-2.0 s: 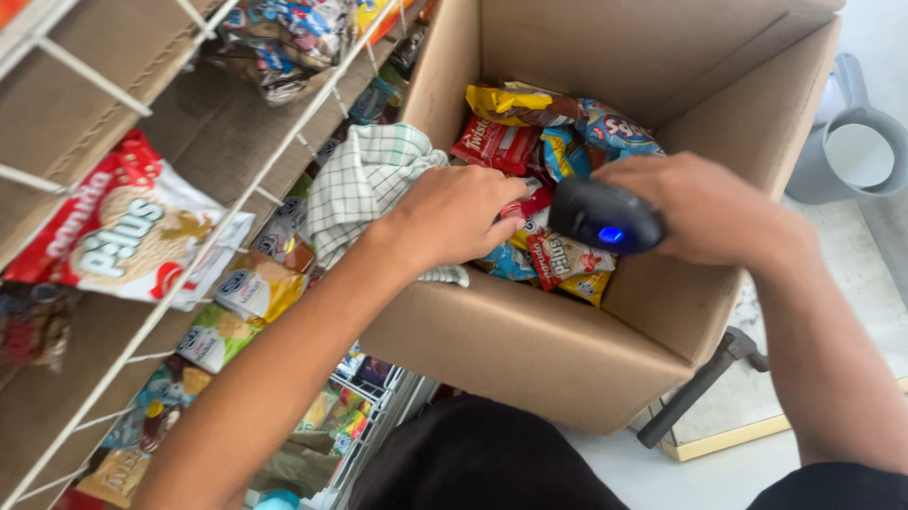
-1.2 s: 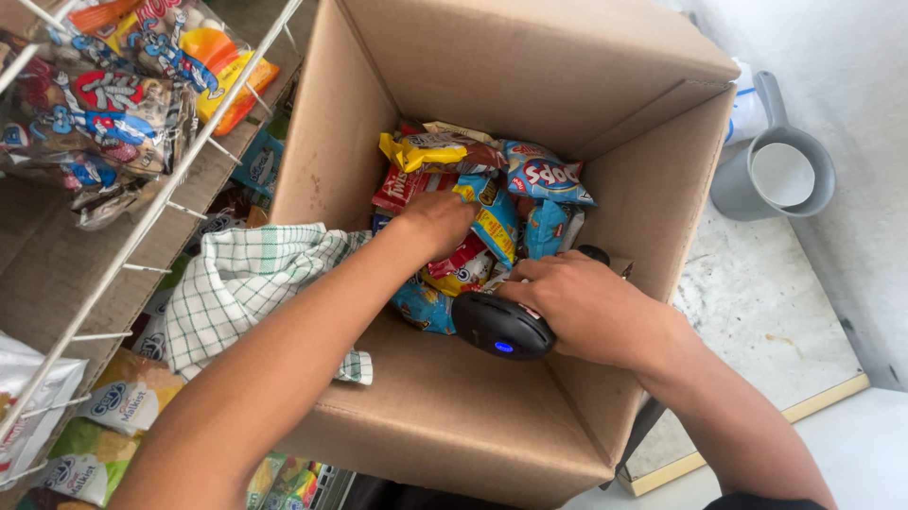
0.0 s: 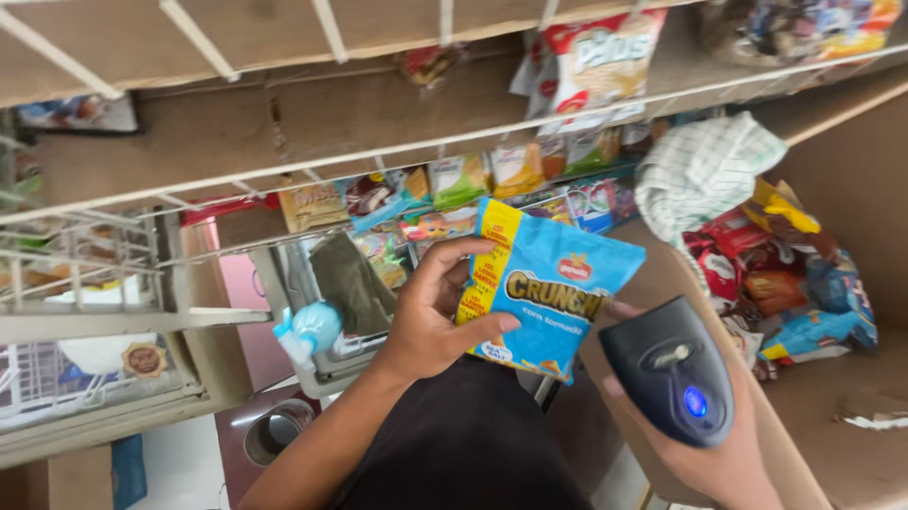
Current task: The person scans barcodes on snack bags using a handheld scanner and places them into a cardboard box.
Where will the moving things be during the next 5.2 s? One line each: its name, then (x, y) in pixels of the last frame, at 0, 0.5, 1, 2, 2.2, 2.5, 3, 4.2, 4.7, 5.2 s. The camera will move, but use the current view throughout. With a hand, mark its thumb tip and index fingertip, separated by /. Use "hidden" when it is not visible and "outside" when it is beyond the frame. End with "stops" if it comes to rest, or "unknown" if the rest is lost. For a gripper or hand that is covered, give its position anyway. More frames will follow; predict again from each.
black handheld barcode scanner: (668, 373) (526, 275) (508, 283) (513, 280) (515, 281) (515, 282) (518, 338) (465, 359) stops
blue and yellow Crunchy snack bag: (546, 293) (445, 270) (426, 282) (439, 283) (439, 284) (439, 286) (433, 248) (440, 243) stops
left hand: (508, 325)/(489, 250) (428, 296)/(392, 246) (417, 305)/(420, 266) (423, 305)/(430, 283) (421, 309)/(433, 293) (417, 315)/(437, 289) (438, 320)/(431, 263) (446, 315)/(441, 256) (426, 282)/(432, 248) (430, 276)/(437, 249)
right hand: (605, 395)/(618, 333) (474, 288)/(499, 262) (465, 295)/(471, 274) (473, 298)/(487, 287) (476, 297)/(490, 284) (477, 297)/(489, 285) (480, 341)/(510, 316) (434, 375)/(449, 346) stops

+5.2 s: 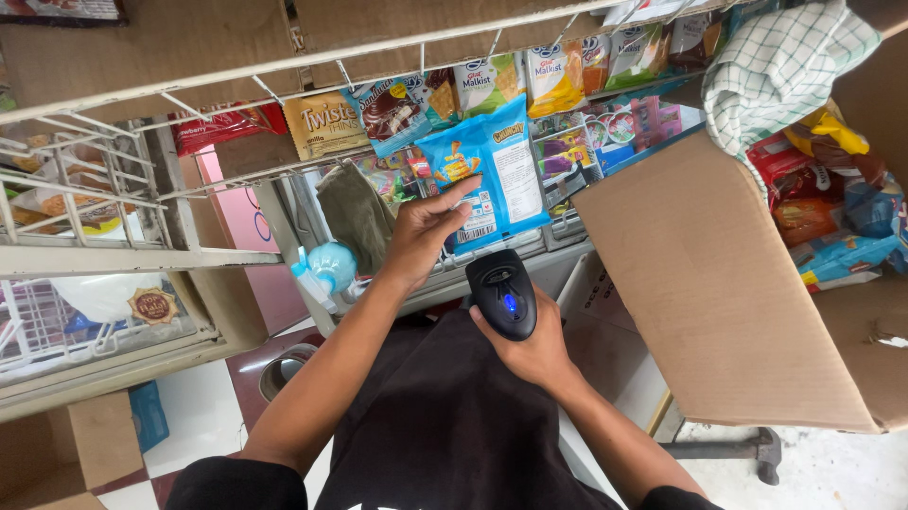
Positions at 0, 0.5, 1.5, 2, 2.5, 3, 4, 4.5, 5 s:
black handheld barcode scanner: (502, 295) (575, 244) outside hidden hidden hidden outside (800, 330) (812, 323)
blue and yellow Crunchy snack bag: (485, 176) (490, 203) (886, 87) hidden hidden hidden hidden hidden hidden
red Chocolatos Pillow snack bag: (783, 167) (783, 167) (783, 167) (783, 167) (783, 167) (783, 167) (783, 167) (783, 167) (812, 224)
left hand: (471, 210)/(478, 182) (458, 226)/(472, 205) (802, 193)/(838, 56) unknown
right hand: (475, 311)/(490, 288) (532, 248)/(558, 233) (810, 232)/(907, 160) unknown

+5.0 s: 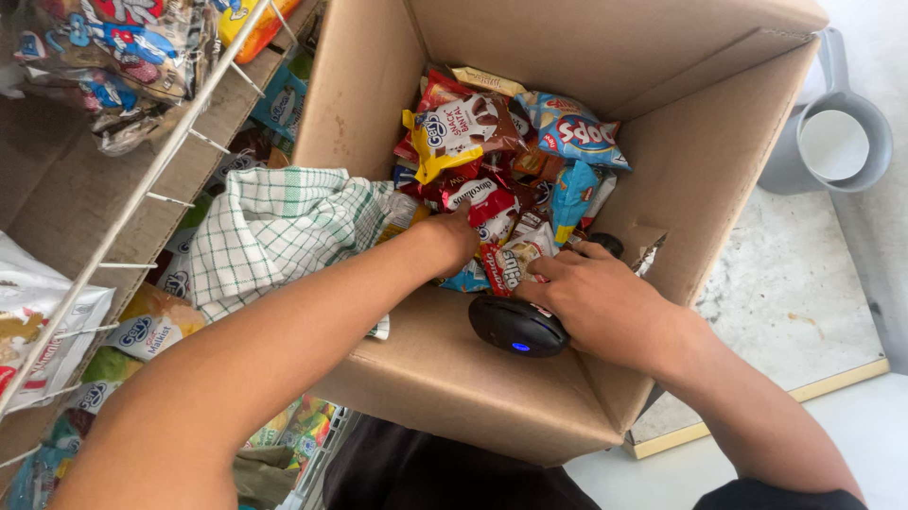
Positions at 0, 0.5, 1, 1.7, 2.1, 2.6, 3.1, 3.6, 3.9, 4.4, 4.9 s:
black handheld barcode scanner: (518, 326) (531, 290) (465, 409) (230, 503) (255, 499) (253, 505) (277, 490) (293, 471) (304, 461) (333, 476) (323, 496)
red Chocolatos Pillow snack bag: (480, 203) (512, 186) (198, 463) outside outside outside (181, 479) (202, 472) (213, 464) (254, 427) (250, 426)
left hand: (441, 261)/(455, 245) (462, 215)/(451, 202) (103, 448)/(95, 428) outside outside outside outside/(198, 490) outside/(225, 489) outside/(236, 479) (270, 453)/(283, 435) (265, 451)/(280, 435)
right hand: (557, 312)/(520, 294) (551, 310)/(510, 256) (405, 459)/(386, 394) outside/(196, 492) outside/(232, 491) outside/(222, 495) outside/(245, 484) (261, 498)/(271, 470) (282, 491)/(286, 462) (319, 508)/(334, 496) outside

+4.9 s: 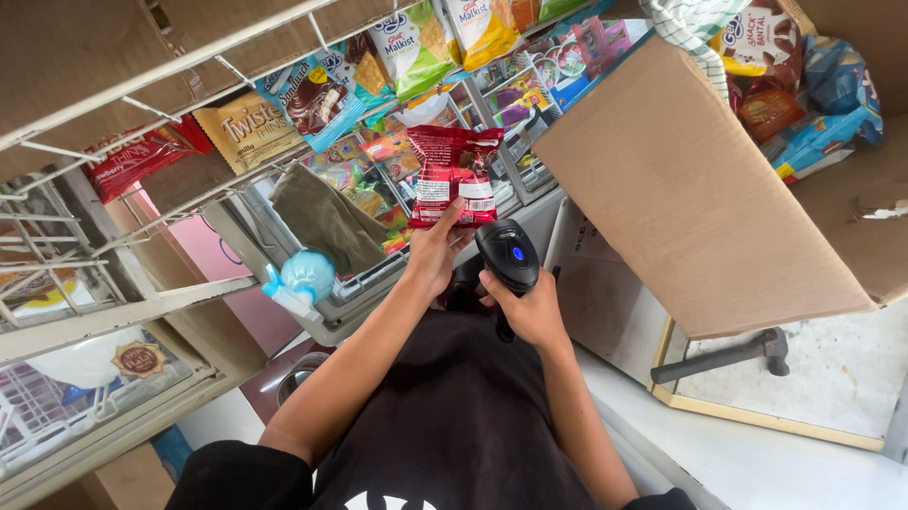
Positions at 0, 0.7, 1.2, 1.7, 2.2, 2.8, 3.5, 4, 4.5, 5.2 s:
black handheld barcode scanner: (508, 256) (508, 255) (509, 254) (511, 254) (528, 207) (531, 213) (485, 210) (460, 219) (413, 231) (424, 231)
red Chocolatos Pillow snack bag: (454, 177) (453, 176) (454, 175) (456, 176) (453, 201) (467, 182) (449, 202) (420, 201) (393, 181) (401, 179)
left hand: (459, 203)/(462, 204) (459, 205)/(461, 205) (457, 205)/(459, 204) (457, 207)/(458, 205) (445, 215)/(449, 213) (427, 207)/(434, 214) (433, 204)/(417, 216) (395, 193)/(384, 205) (357, 175)/(354, 188) (365, 177)/(357, 188)
right hand: (484, 276)/(488, 276) (484, 274)/(488, 273) (485, 274)/(489, 272) (487, 272)/(489, 271) (493, 217)/(514, 204) (490, 218)/(498, 207) (451, 221)/(494, 192) (436, 238)/(459, 214) (395, 261)/(409, 248) (409, 262)/(423, 249)

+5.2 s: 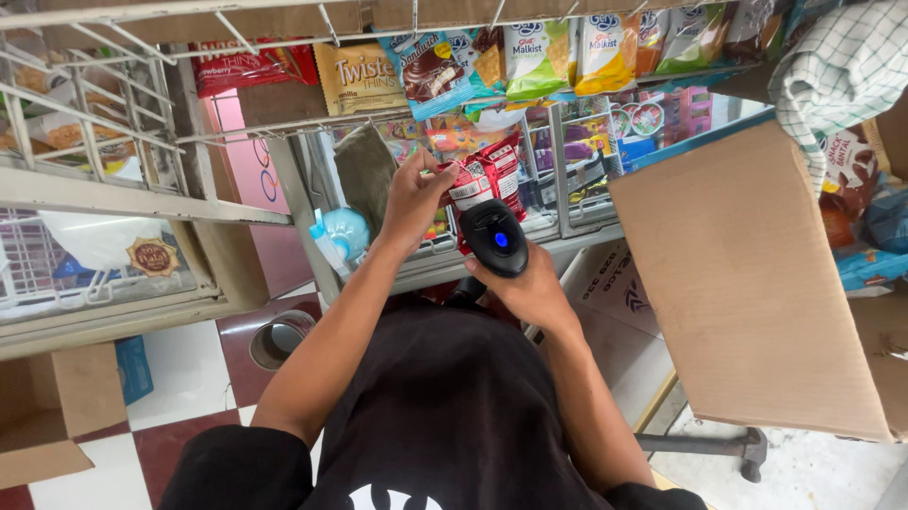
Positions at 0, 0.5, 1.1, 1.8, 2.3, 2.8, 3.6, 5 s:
black handheld barcode scanner: (494, 238) (664, 205) outside outside hidden outside (830, 321) outside
red Chocolatos Pillow snack bag: (485, 181) (576, 227) (878, 38) hidden hidden outside hidden hidden
yellow and brown Gery snack bag: (847, 167) (847, 167) (847, 167) (847, 167) (847, 167) (827, 179) (802, 193) (737, 240)
left hand: (453, 169)/(442, 177) (541, 248)/(540, 250) (781, 170)/(838, 70) unknown
right hand: (472, 263)/(486, 254) (637, 213)/(642, 170) (832, 175)/(901, 143) outside unknown

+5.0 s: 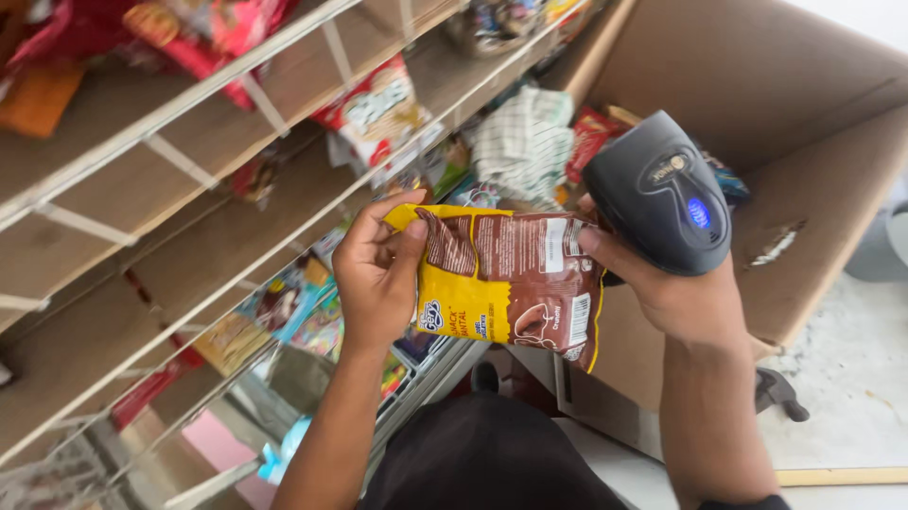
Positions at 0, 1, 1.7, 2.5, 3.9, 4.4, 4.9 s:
black handheld barcode scanner: (658, 194) (504, 307) (470, 320) (437, 303) (415, 332) (381, 369) (407, 333)
yellow and brown Gery snack bag: (499, 280) (393, 343) (386, 361) (388, 376) (345, 357) (337, 346) (337, 350)
left hand: (419, 227)/(415, 202) (324, 306)/(325, 306) (360, 358)/(324, 328) (397, 371)/(389, 344) (330, 337)/(338, 337) (317, 336)/(327, 337) (324, 338)/(331, 336)
right hand: (581, 243)/(601, 189) (463, 342)/(477, 294) (448, 358)/(450, 326) (424, 344)/(423, 314) (386, 349)/(405, 335) (362, 398)/(379, 385) (383, 363)/(394, 356)

